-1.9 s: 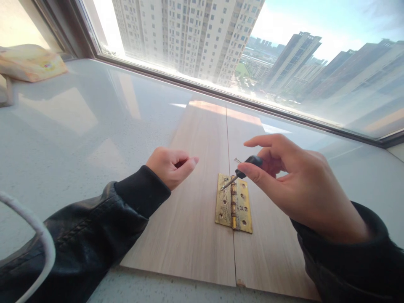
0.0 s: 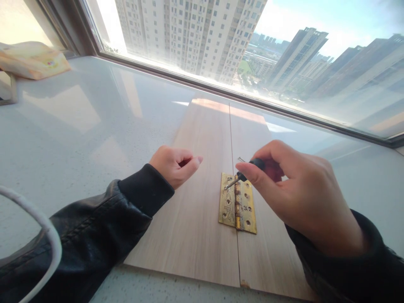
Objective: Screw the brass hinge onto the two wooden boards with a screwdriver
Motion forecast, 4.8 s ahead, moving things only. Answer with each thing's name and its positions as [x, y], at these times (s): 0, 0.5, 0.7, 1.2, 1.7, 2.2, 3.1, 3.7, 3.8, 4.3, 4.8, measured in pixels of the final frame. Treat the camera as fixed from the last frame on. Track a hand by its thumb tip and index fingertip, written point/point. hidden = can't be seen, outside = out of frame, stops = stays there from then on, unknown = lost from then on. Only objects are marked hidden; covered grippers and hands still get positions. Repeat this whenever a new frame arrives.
right hand: [242, 168]/[256, 169] [251, 174]/[252, 166] [245, 175]/[254, 170] [256, 165]/[249, 155] [251, 178]/[256, 170] [246, 169]/[257, 173] [245, 165]/[252, 173] [244, 163]/[269, 176] [242, 167]/[263, 178] [243, 159]/[280, 181] [247, 165]/[239, 157]

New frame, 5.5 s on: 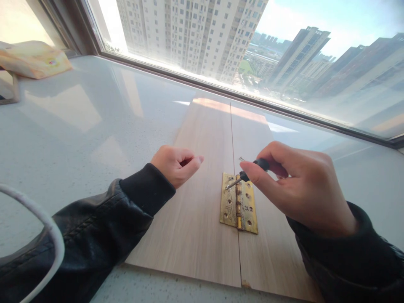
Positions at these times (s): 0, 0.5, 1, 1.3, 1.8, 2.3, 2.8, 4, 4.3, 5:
small black-handled screwdriver: [244, 176] [244, 177] [245, 174] [244, 176] [244, 177] [246, 178] [246, 173] [242, 177] [243, 171] [278, 140]
right hand: [245, 165]/[261, 173] [254, 177]/[250, 170] [247, 165]/[262, 169] [245, 167]/[264, 174] [248, 168]/[271, 179] [246, 170]/[272, 183] [243, 163]/[249, 166] [242, 184]/[265, 186] [231, 171]/[267, 181] [278, 144]/[275, 139]

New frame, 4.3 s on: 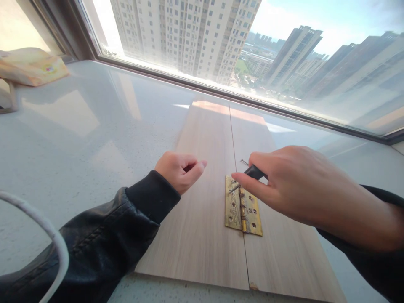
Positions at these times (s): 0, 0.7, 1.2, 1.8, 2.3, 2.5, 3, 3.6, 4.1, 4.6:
small black-handled screwdriver: [246, 176] [278, 143] [246, 150] [238, 161] [228, 166] [227, 169] [253, 151] [256, 152] [253, 153] [252, 154]
silver screw: [245, 162] [245, 162] [246, 162] [245, 176] [231, 182] [232, 189] [215, 174] [208, 176] [248, 209] [241, 204]
left hand: [203, 164]/[182, 175] [204, 165]/[183, 175] [204, 164]/[183, 175] [204, 164]/[183, 175] [226, 191]/[218, 180] [229, 192]/[226, 192] [206, 181]/[203, 181] [200, 177]/[201, 176] [236, 202]/[234, 201] [231, 199]/[234, 199]
right hand: [235, 176]/[270, 185] [279, 147]/[276, 141] [246, 165]/[243, 159] [244, 179]/[242, 170] [233, 184]/[230, 177] [230, 188]/[230, 180] [253, 161]/[254, 156] [256, 156]/[251, 151] [254, 156]/[250, 152] [253, 158]/[249, 154]

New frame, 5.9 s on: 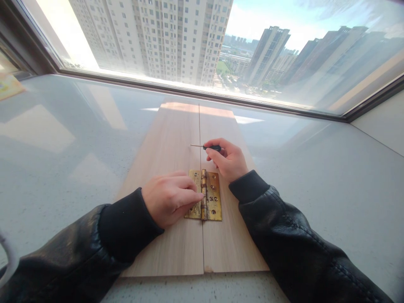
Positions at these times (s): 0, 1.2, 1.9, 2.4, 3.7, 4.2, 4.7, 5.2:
left hand: [197, 197]/[204, 200] [197, 194]/[204, 197] [200, 192]/[204, 194] [200, 191]/[207, 192] [198, 194]/[202, 195] [198, 192]/[198, 194] [200, 194]/[198, 199] [200, 195]/[196, 199]

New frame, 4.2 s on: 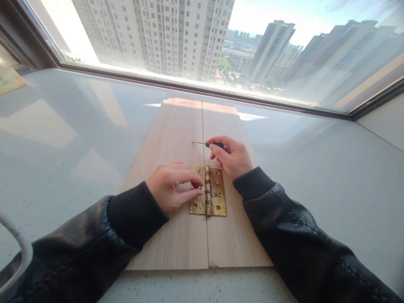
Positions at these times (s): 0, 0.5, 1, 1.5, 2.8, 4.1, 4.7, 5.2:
left hand: [202, 188]/[202, 190] [204, 190]/[202, 195] [205, 191]/[200, 195] [206, 190]/[201, 196] [202, 190]/[206, 189] [208, 191]/[198, 200] [204, 189]/[204, 193] [205, 189]/[201, 194]
right hand: [210, 145]/[207, 144] [210, 146]/[207, 144] [212, 143]/[209, 142] [216, 136]/[211, 137] stops

